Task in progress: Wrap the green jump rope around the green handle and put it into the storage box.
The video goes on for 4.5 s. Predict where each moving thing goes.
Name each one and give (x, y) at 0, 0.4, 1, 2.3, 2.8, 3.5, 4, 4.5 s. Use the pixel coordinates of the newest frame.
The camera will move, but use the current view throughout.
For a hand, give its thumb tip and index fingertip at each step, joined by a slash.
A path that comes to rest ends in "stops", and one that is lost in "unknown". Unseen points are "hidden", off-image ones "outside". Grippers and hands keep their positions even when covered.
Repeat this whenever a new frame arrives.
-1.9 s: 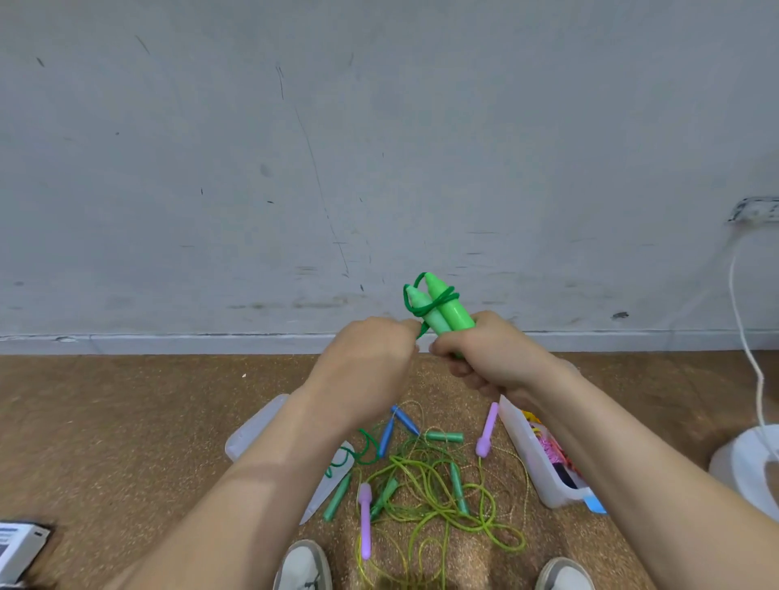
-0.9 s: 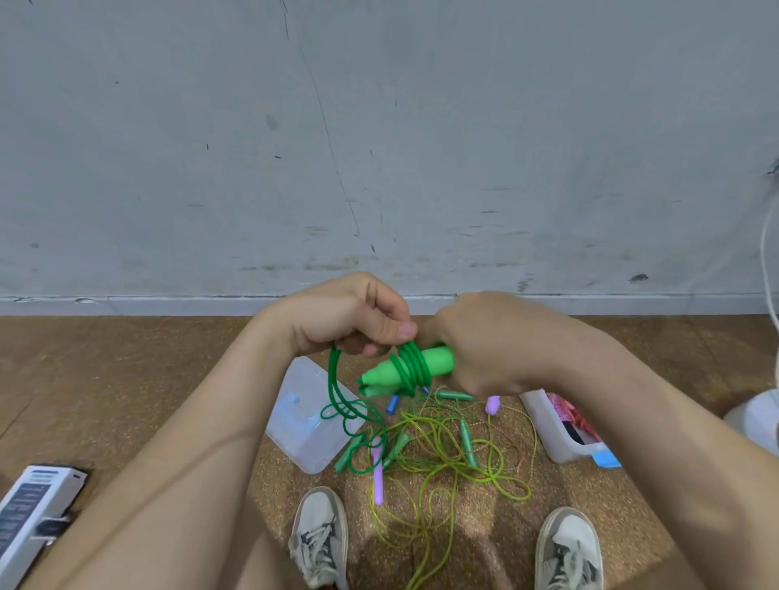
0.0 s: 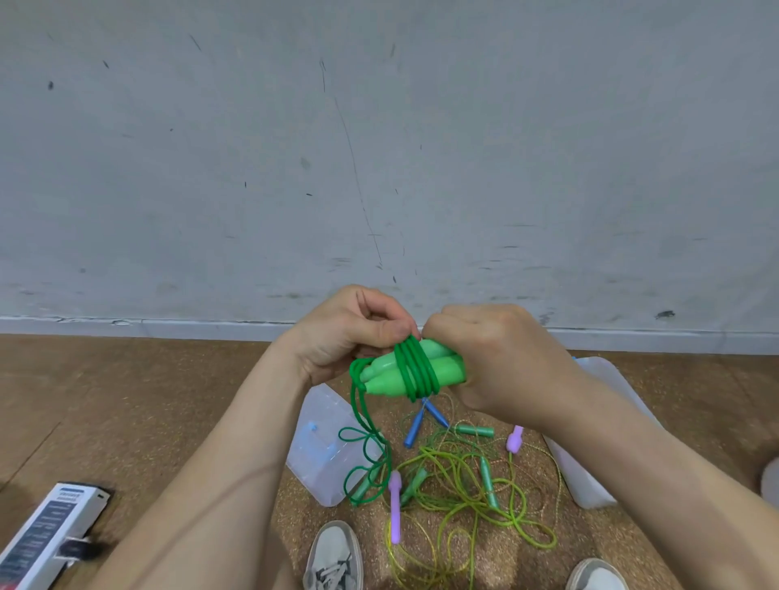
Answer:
green jump rope with light green handles: (414, 369) (484, 271) (475, 286) (473, 379) (457, 418) (448, 362) (480, 276) (464, 348)
left hand: (416, 340)/(418, 342) (459, 291)/(468, 315) (485, 311)/(484, 323) (469, 359)/(476, 353) (465, 386)/(470, 384) (481, 337)/(457, 356) (456, 319)/(455, 322) (461, 335)/(465, 327)
right hand: (453, 370)/(435, 348) (464, 320)/(474, 327) (484, 309)/(502, 297) (506, 389)/(513, 390) (500, 438)/(507, 427) (456, 388)/(445, 373) (466, 321)/(484, 323) (482, 359)/(486, 355)

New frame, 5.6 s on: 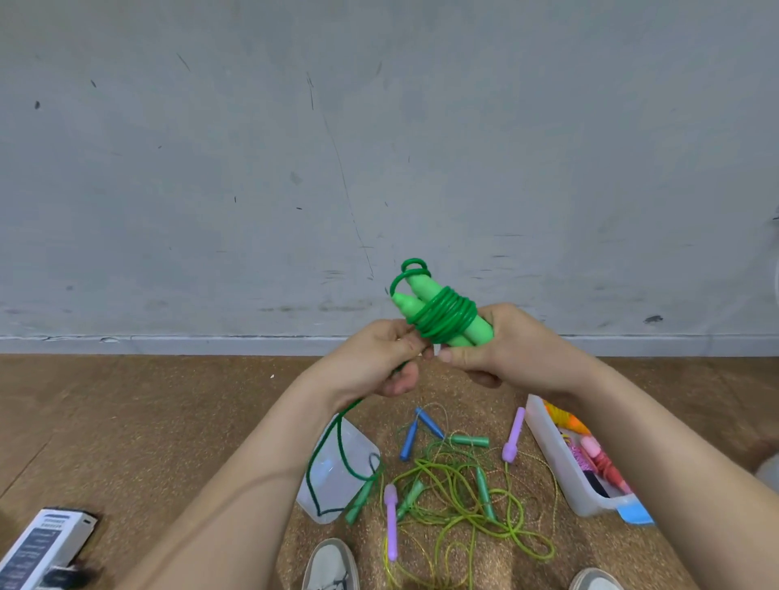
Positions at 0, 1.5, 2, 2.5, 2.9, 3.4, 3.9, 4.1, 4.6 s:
green jump rope with light green handles: (444, 314) (443, 383) (465, 313) (452, 363) (414, 430) (423, 360) (442, 327) (464, 298) (462, 366)
left hand: (425, 335)/(426, 363) (442, 346)/(425, 383) (443, 356)/(438, 366) (458, 362)/(443, 357) (422, 383)/(413, 381) (414, 320)/(421, 324) (406, 330)/(423, 333) (435, 320)/(445, 333) (450, 361)/(442, 349)
right hand: (434, 357)/(458, 358) (435, 426)/(435, 411) (462, 350)/(485, 353) (464, 371)/(473, 366) (450, 399)/(437, 403) (450, 333)/(436, 325) (446, 333)/(433, 306) (472, 317)/(463, 297) (472, 376)/(467, 366)

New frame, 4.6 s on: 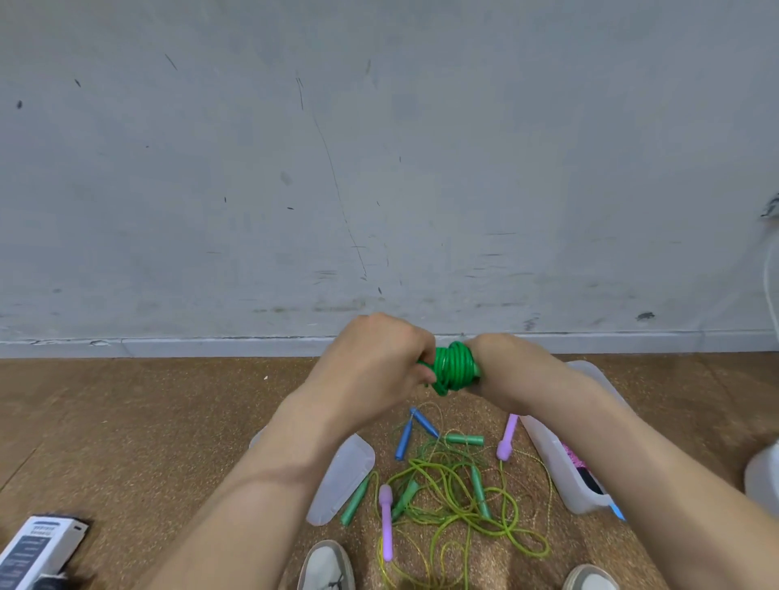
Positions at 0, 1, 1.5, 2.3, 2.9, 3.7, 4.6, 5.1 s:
green jump rope with light green handles: (453, 366) (418, 336) (433, 338) (443, 346) (468, 326) (487, 307) (481, 325) (473, 317)
left hand: (440, 361)/(432, 349) (444, 358)/(402, 326) (421, 335)/(396, 327) (454, 353)/(426, 335) (435, 309)/(453, 289) (465, 311)/(471, 300) (459, 340)/(451, 368) (447, 330)/(445, 318)
right hand: (464, 376)/(459, 365) (420, 359)/(425, 291) (425, 376)/(408, 305) (408, 387)/(408, 325) (445, 276)/(447, 296) (469, 265)/(447, 278) (459, 278)/(472, 294) (457, 273)/(466, 296)

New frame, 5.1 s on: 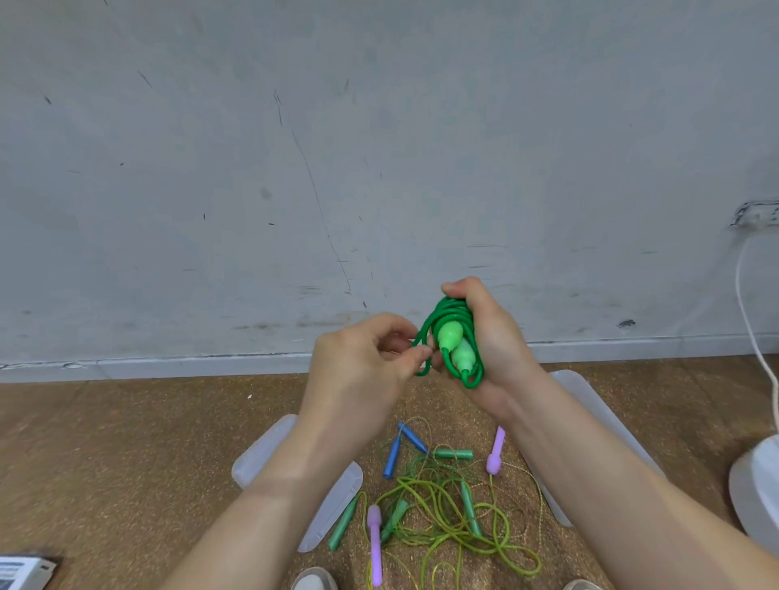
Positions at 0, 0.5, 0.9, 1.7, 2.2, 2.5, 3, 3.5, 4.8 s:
green jump rope with light green handles: (453, 336) (445, 334) (436, 328) (438, 321) (440, 347) (419, 354) (399, 354) (400, 338) (379, 363)
left hand: (426, 350)/(424, 338) (422, 334)/(424, 333) (412, 340)/(429, 342) (410, 313)/(410, 302) (439, 360)/(449, 326) (428, 345)/(429, 319) (389, 291)/(390, 305) (357, 279)/(369, 288) (372, 320)/(370, 307)
right hand: (436, 291)/(445, 314) (431, 283)/(442, 293) (419, 283)/(433, 285) (431, 277)/(430, 304) (411, 302)/(414, 332) (395, 325)/(373, 325) (424, 289)/(365, 328) (381, 312)/(362, 305) (357, 341)/(357, 337)

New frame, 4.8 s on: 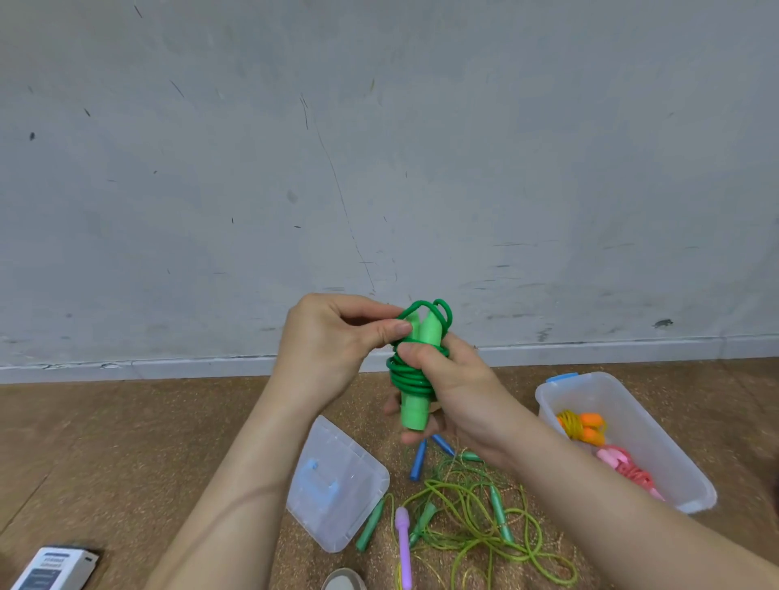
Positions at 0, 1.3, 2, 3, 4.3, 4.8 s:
green jump rope with light green handles: (417, 367) (409, 376) (427, 358) (440, 362) (479, 369) (556, 348)
left hand: (409, 324)/(408, 311) (393, 366)/(383, 359) (405, 348)/(406, 353) (416, 346)/(421, 340) (463, 332)/(442, 361) (587, 354)/(558, 306)
right hand: (393, 345)/(393, 341) (382, 392)/(393, 349) (464, 411)/(443, 331) (438, 388)/(427, 327) (452, 417)/(447, 328) (566, 378)/(541, 325)

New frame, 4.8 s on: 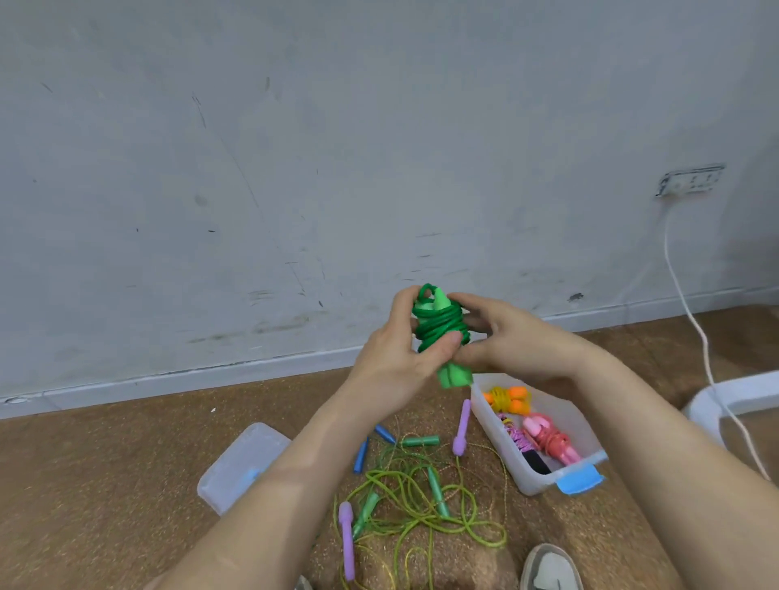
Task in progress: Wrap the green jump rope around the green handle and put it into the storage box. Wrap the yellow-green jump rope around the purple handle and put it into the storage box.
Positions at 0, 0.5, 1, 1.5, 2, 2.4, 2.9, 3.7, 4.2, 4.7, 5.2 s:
green jump rope with light green handles: (441, 330) (537, 364) (544, 418) (545, 444) (548, 447) (548, 447) (548, 447) (548, 447) (548, 447) (548, 447) hidden
yellow-green jump rope with purple handles: (416, 501) (416, 501) (416, 501) (416, 501) (416, 501) (415, 480) (357, 273) (349, 380) (353, 355) (350, 365) (351, 385)
left hand: (463, 333)/(440, 290) (540, 360)/(519, 342) (519, 442)/(512, 427) (514, 445)/(508, 416) (427, 553)/(432, 521) (415, 450)/(409, 466) (305, 200)/(302, 214) (343, 359)/(329, 372) (329, 353)/(321, 349) (296, 318)/(304, 341) (313, 308)/(324, 330)
right hand: (449, 357)/(430, 309) (542, 377)/(526, 361) (550, 430)/(563, 430) (568, 443)/(562, 429) (465, 529)/(456, 478) (450, 462)/(458, 477) (387, 263)/(381, 246) (331, 313)/(326, 310) (407, 236)/(393, 264) (427, 301)/(431, 286) (310, 362)/(324, 344)

